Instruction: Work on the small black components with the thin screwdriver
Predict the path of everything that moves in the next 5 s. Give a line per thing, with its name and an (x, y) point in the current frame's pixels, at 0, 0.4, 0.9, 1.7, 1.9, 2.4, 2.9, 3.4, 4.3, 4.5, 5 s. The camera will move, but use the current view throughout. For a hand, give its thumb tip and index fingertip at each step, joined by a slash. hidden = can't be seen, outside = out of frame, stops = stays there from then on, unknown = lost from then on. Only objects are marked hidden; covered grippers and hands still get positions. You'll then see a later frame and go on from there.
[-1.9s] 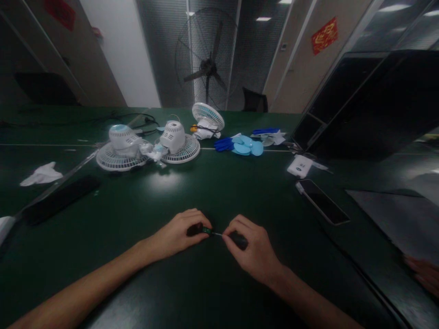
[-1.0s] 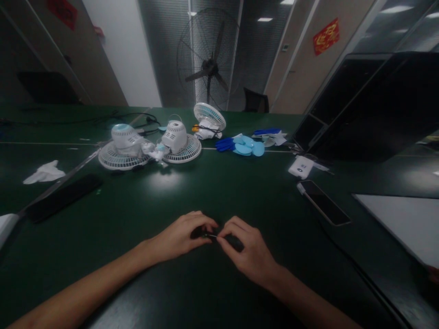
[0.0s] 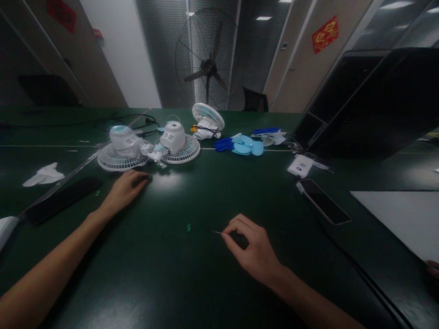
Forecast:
small black component: (145, 179) (137, 174) (137, 174) hidden hidden hidden hidden hidden hidden hidden hidden
small black component: hidden hidden hidden hidden hidden hidden (138, 178) (139, 178) (200, 230) (201, 233) (204, 236)
left hand: (149, 183)/(150, 178) (173, 209)/(183, 203) (189, 228)/(193, 232) (136, 177)/(131, 173) (136, 177)/(131, 174) (137, 177)/(133, 175) (138, 182)/(137, 178) (138, 181)/(138, 179) (207, 233)/(212, 229) (207, 239)/(215, 233) (209, 244)/(218, 232)

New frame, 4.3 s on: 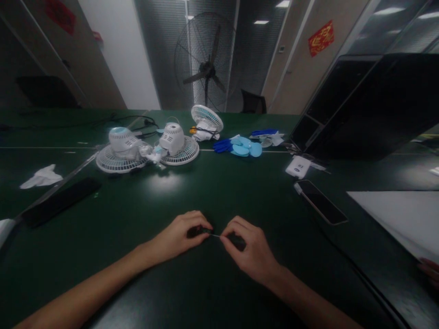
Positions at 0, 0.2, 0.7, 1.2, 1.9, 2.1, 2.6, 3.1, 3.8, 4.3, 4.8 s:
small black component: (199, 231) (200, 234) (203, 237) (204, 233) (141, 182) stops
left hand: (206, 234)/(212, 230) (206, 241)/(214, 234) (209, 245)/(217, 233) (201, 236)/(208, 234) (135, 185)/(131, 182) (133, 186)/(130, 185) (136, 177)/(135, 172) (137, 178)/(135, 172) (140, 180)/(139, 176) stops

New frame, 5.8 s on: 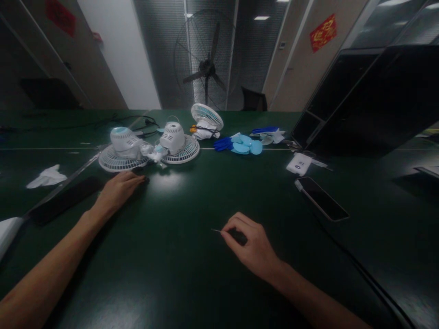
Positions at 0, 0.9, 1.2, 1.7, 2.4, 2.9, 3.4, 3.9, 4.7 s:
small black component: hidden (144, 182) (144, 182) (145, 181) (186, 208) (203, 226) (203, 229) (200, 228) (203, 231)
left hand: (141, 184)/(146, 180) (144, 183)/(145, 178) (147, 183)/(145, 182) (146, 182)/(144, 181) (186, 212)/(191, 209) (206, 235)/(215, 217) (209, 236)/(216, 221) (209, 235)/(216, 219) (212, 244)/(218, 222)
right hand: (225, 232)/(224, 235) (225, 233)/(224, 236) (225, 233)/(224, 237) (225, 233)/(224, 236) (225, 232)/(224, 235) (229, 232)/(228, 236) (227, 233)/(226, 236) (224, 237)/(220, 237) (220, 233)/(214, 233)

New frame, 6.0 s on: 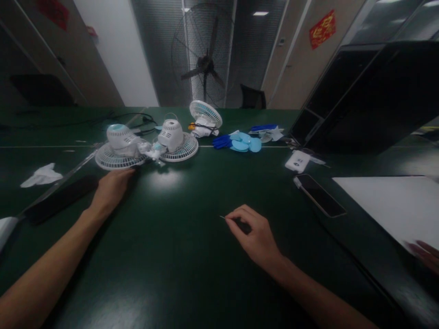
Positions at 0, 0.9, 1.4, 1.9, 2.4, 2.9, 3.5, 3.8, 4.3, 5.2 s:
thin black-handled screwdriver: (237, 222) (237, 223) (236, 223) (235, 225) (231, 235) (227, 234) (234, 229) stops
small black component: hidden hidden hidden (174, 196) (197, 229) (200, 233) (154, 178) hidden hidden hidden
left hand: (128, 179)/(134, 171) (132, 177)/(138, 170) (136, 179)/(141, 171) (173, 200)/(179, 196) (203, 236)/(209, 232) (207, 242)/(213, 236) (152, 183)/(155, 179) (139, 178)/(142, 172) (141, 179)/(147, 169) (146, 179)/(148, 176)
right hand: (230, 221)/(226, 223) (230, 221)/(226, 223) (229, 221)/(226, 224) (228, 224)/(224, 226) (224, 235)/(220, 236) (221, 234)/(217, 236) (227, 228)/(223, 230) stops

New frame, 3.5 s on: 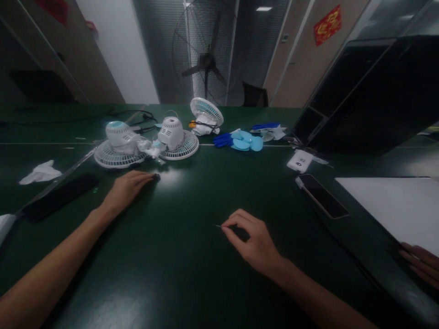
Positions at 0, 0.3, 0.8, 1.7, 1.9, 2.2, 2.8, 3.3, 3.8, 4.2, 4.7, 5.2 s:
small black component: hidden hidden hidden hidden hidden hidden hidden hidden (144, 173) (192, 210) (199, 224) (203, 232)
left hand: (152, 182)/(155, 177) (138, 177)/(142, 171) (141, 178)/(147, 168) (145, 177)/(148, 175) (143, 175)/(144, 172) (137, 172)/(135, 169) (136, 173)/(137, 167) (137, 172)/(139, 168) (144, 176)/(146, 173) (193, 213)/(196, 210) (206, 234)/(211, 226) (210, 241)/(219, 226)
right hand: (227, 229)/(223, 231) (226, 229)/(222, 230) (226, 229)/(223, 231) (226, 229)/(223, 231) (226, 229)/(223, 231) (226, 230)/(223, 232) (226, 230)/(222, 231) (226, 230)/(223, 232) (225, 230)/(223, 233) (225, 230)/(222, 232) (224, 235)/(220, 237) (219, 234)/(215, 237)

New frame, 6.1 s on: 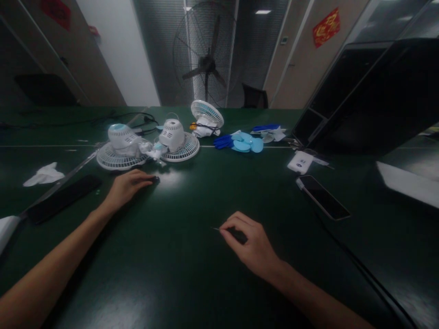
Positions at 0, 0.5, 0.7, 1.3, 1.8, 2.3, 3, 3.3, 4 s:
left hand: (152, 184)/(154, 177) (146, 180)/(142, 175) (147, 183)/(143, 178) (133, 173)/(131, 167) (135, 173)/(133, 169) (135, 173)/(133, 171) (136, 175)/(134, 170) (139, 176)/(135, 171) (141, 176)/(139, 170)

